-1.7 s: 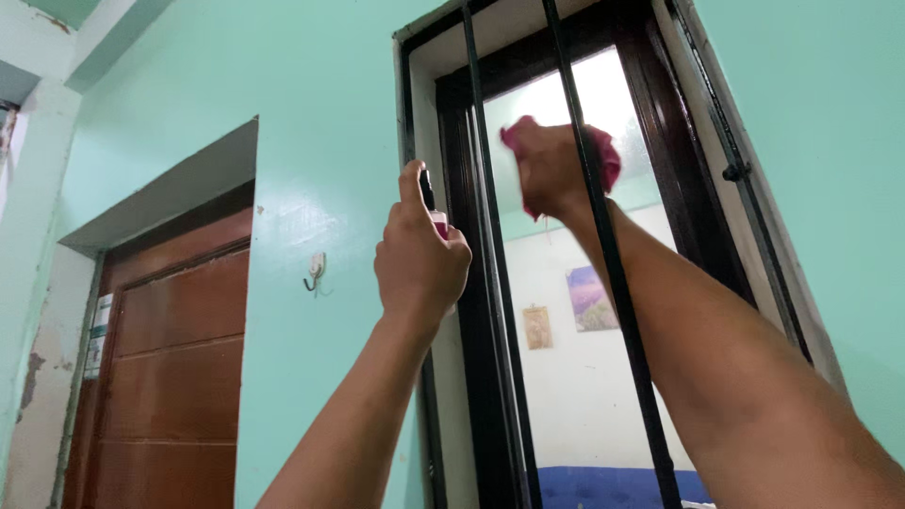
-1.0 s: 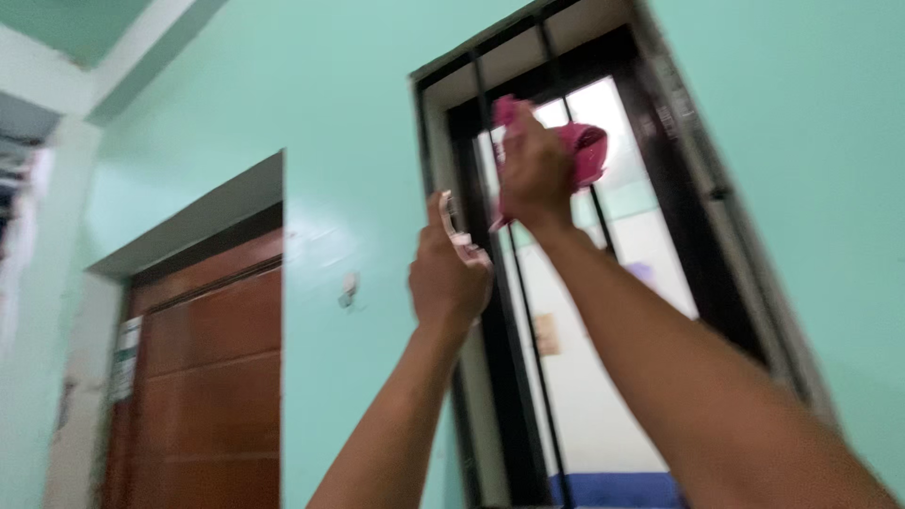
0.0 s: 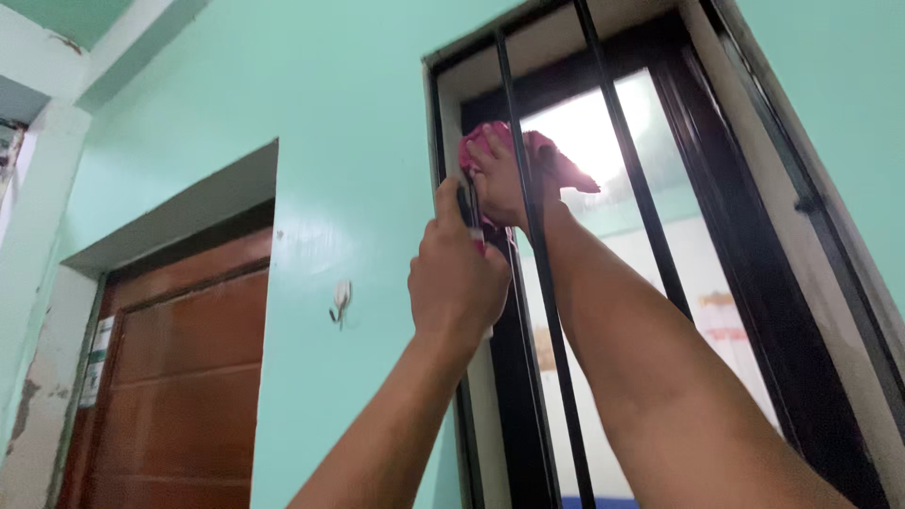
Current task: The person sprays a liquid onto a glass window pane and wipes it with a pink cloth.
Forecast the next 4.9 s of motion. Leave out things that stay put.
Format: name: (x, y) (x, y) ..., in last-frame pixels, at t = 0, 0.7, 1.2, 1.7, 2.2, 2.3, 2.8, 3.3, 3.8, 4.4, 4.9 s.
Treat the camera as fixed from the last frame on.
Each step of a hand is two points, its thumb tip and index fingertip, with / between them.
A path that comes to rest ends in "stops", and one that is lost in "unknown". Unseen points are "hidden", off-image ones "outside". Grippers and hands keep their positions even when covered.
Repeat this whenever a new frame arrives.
pink cloth: (523, 158) (602, 119) (541, 193) (548, 241) (547, 231) (551, 254) (544, 205) (613, 114) (500, 146) (523, 227) (517, 228)
small spray bottle with black nozzle: (475, 243) (469, 237) (464, 235) (471, 231) (464, 226) (464, 222) (463, 223) (461, 225) (469, 224) (460, 220) (458, 215)
left hand: (487, 248)/(448, 176) (471, 247)/(438, 180) (478, 234)/(435, 177) (484, 228)/(441, 170) (477, 222)/(430, 170) (473, 229)/(429, 165) (477, 218)/(434, 163) (468, 229)/(429, 170) (480, 235)/(438, 171) (471, 215)/(431, 169) (466, 223)/(430, 171)
right hand: (478, 177)/(475, 143) (527, 128)/(554, 77) (477, 212)/(476, 175) (472, 280)/(472, 226) (467, 248)/(471, 198) (480, 277)/(475, 241) (477, 237)/(470, 197) (545, 104)/(569, 68) (475, 141)/(472, 129) (455, 265)/(462, 213) (448, 278)/(456, 225)

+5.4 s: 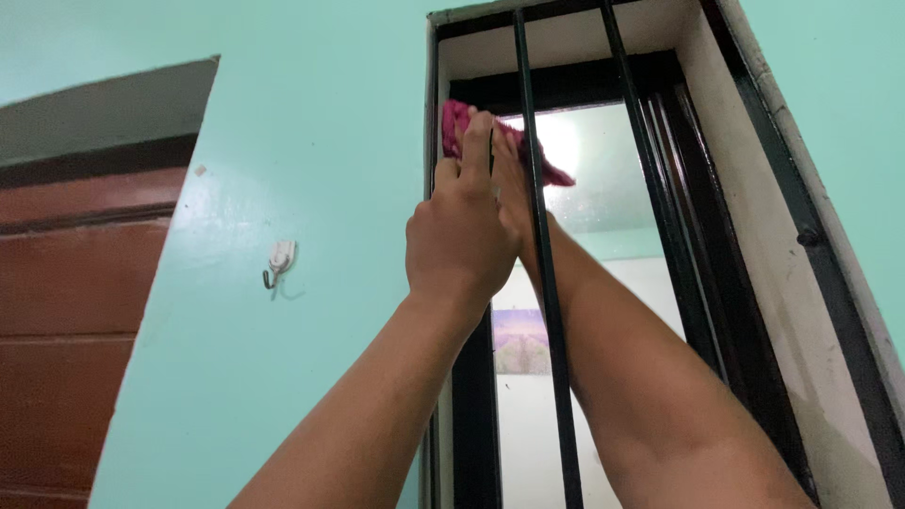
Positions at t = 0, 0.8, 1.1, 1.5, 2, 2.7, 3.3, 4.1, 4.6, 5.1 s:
pink cloth: (501, 141) (562, 146) (527, 172) (564, 175) (552, 229) (559, 326) (538, 246) (527, 80) (442, 160) (453, 191)
small spray bottle with black nozzle: (484, 188) (469, 199) (472, 198) (477, 196) (482, 194) (461, 203) (449, 183) (441, 177) (438, 67) hidden
left hand: (499, 197)/(481, 117) (488, 200)/(478, 123) (492, 186)/(468, 118) (497, 191)/(467, 112) (489, 191)/(467, 112) (480, 191)/(432, 91) (472, 171)/(416, 61) (464, 166)/(418, 62) (438, 77)/outside (445, 77)/outside
right hand: (453, 166)/(462, 147) (493, 146)/(512, 117) (466, 169)/(469, 181) (510, 179)/(527, 162) (460, 234)/(476, 203) (497, 301)/(487, 295) (540, 184)/(527, 171) (522, 121)/(536, 46) (458, 146)/(477, 122) (441, 179)/(484, 156)

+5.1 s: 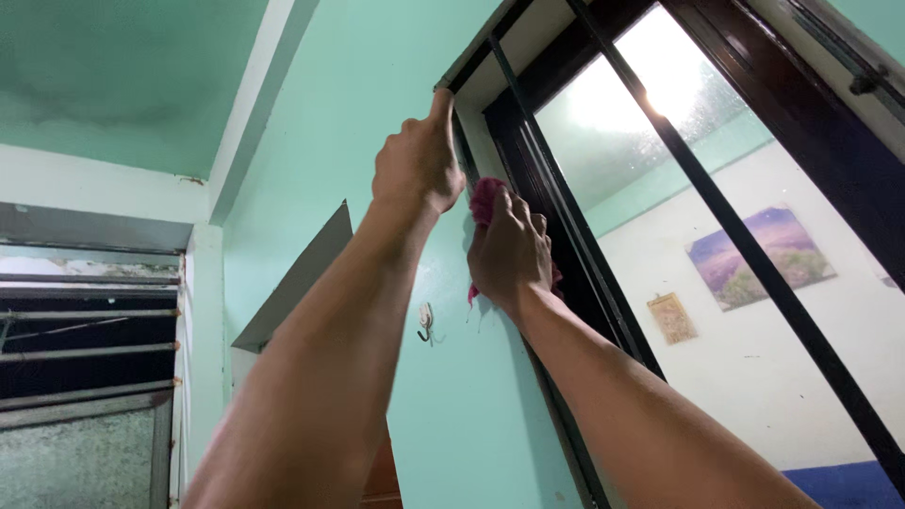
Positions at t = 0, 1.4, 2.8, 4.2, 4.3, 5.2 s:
pink cloth: (495, 226) (494, 187) (554, 95) (533, 164) (530, 154) (552, 198)
small spray bottle with black nozzle: hidden (413, 200) (483, 239) (480, 227) (485, 229) (453, 228)
left hand: (442, 167)/(442, 98) (435, 193)/(416, 130) (495, 232)/(450, 169) (497, 213)/(454, 166) (500, 217)/(454, 168) (469, 221)/(409, 181)
right hand: (480, 226)/(506, 185) (463, 161)/(466, 125) (547, 66)/(539, 16) (504, 235)/(475, 172) (495, 220)/(474, 158) (543, 195)/(541, 144)

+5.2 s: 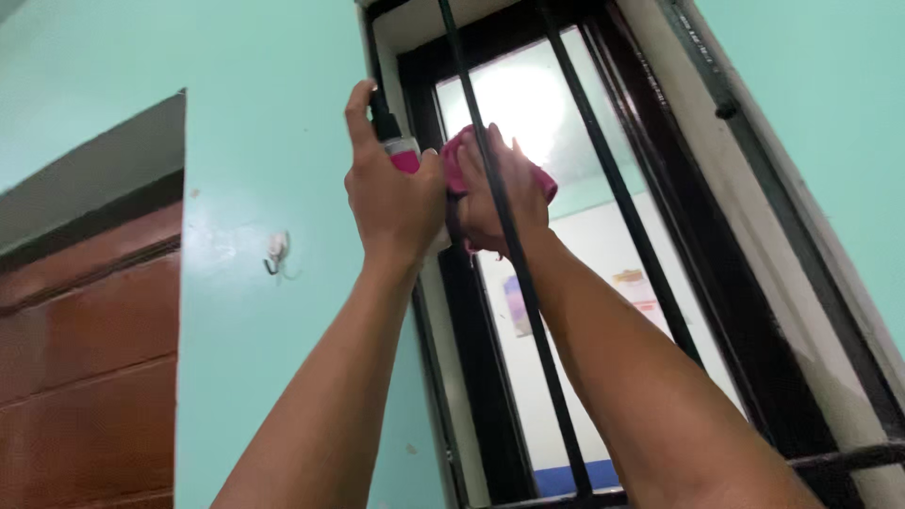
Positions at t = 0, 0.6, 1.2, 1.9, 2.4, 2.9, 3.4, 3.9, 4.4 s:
pink cloth: (495, 177) (491, 167) (510, 147) (527, 130) (550, 105) (543, 227) (556, 245) (560, 239) (560, 219)
small spray bottle with black nozzle: (404, 163) (423, 178) (431, 170) (427, 172) (424, 174) (420, 189) (420, 193) (424, 193) (434, 193)
left hand: (425, 160)/(368, 85) (428, 178)/(387, 104) (441, 179)/(399, 113) (448, 166)/(393, 107) (441, 182)/(395, 115) (429, 195)/(386, 127) (430, 199)/(385, 137) (443, 199)/(395, 138) (445, 201)/(400, 136)
right hand: (487, 171)/(498, 118) (447, 195)/(475, 135) (477, 171)/(496, 122) (479, 154)/(498, 118) (503, 142)/(511, 124) (466, 256)/(483, 219) (467, 278)/(486, 230) (480, 271)/(498, 227) (492, 254)/(509, 214)

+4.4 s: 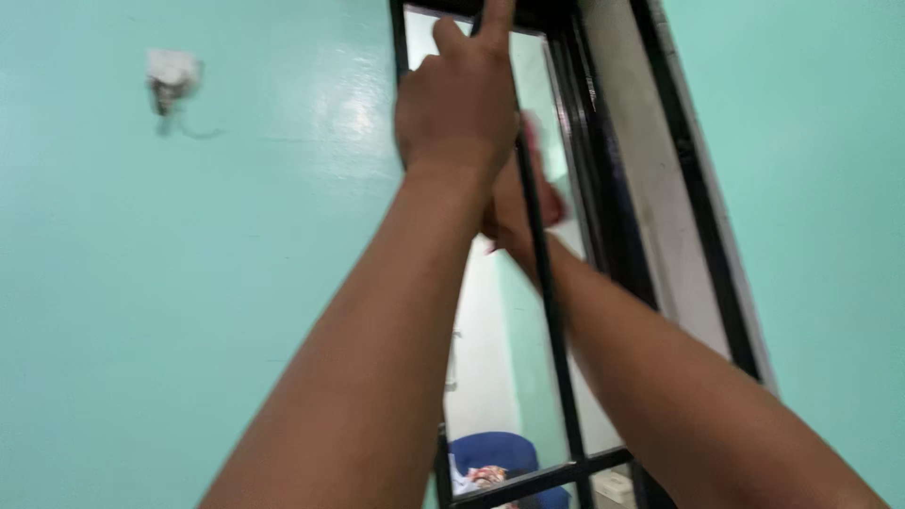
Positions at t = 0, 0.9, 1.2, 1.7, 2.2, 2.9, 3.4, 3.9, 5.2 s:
pink cloth: (540, 177) (553, 150) (637, 105) (577, 180) (579, 103) (582, 141) (577, 152) (581, 107) (567, 172)
small spray bottle with black nozzle: (472, 71) (474, 59) (473, 53) (455, 57) (464, 60) (477, 64) (471, 51) (473, 50) (464, 67)
left hand: (471, 89)/outside (479, 85)/outside (473, 85)/outside (463, 83)/outside (480, 75)/outside (475, 66)/outside (480, 61)/outside (479, 57)/outside (467, 68)/outside
right hand: (453, 183)/(486, 150) (553, 100)/(525, 102) (654, 52)/(637, 48) (559, 195)/(566, 145) (532, 99)/(558, 60) (544, 159)/(539, 117) (537, 174)/(552, 125) (546, 138)/(541, 81) (525, 198)/(527, 150)

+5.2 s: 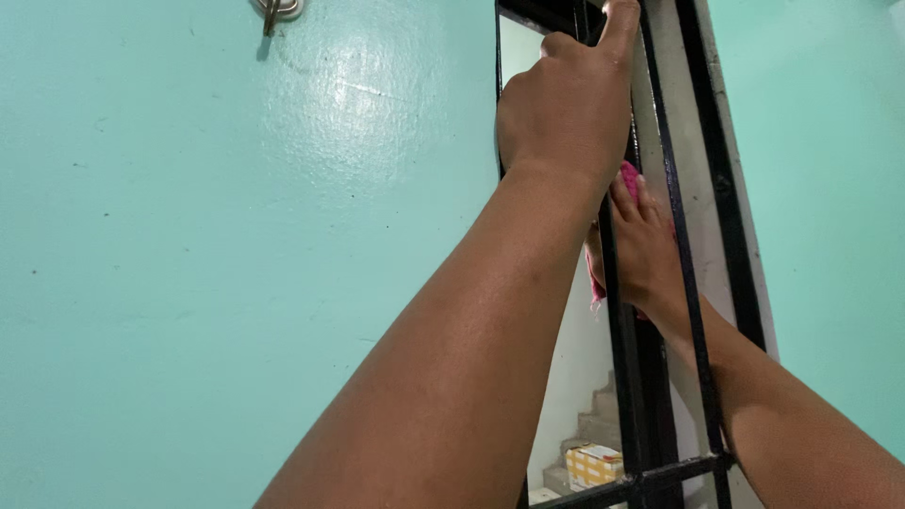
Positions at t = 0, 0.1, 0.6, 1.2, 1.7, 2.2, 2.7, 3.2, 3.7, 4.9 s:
pink cloth: (631, 205) (633, 209) (646, 196) (693, 130) (642, 264) (616, 77) (646, 181) (701, 267) (707, 166) (672, 192)
small spray bottle with black nozzle: (583, 82) (583, 87) (602, 94) (625, 101) (613, 107) (600, 113) hidden hidden hidden hidden
left hand: (585, 83)/outside (588, 89)/outside (601, 77)/outside (637, 128)/(655, 9) (620, 97)/outside (595, 146)/(625, 35) (628, 123)/outside (631, 73)/outside (620, 127)/outside (619, 144)/outside
right hand: (585, 220)/(593, 175) (585, 225)/(593, 184) (573, 210)/(600, 154) (556, 97)/(578, 75) (589, 206)/(590, 156) (561, 121)/(607, 58) (607, 197)/(599, 151) (713, 233)/(692, 245) (680, 165)/(672, 134) (717, 114)/(695, 128)

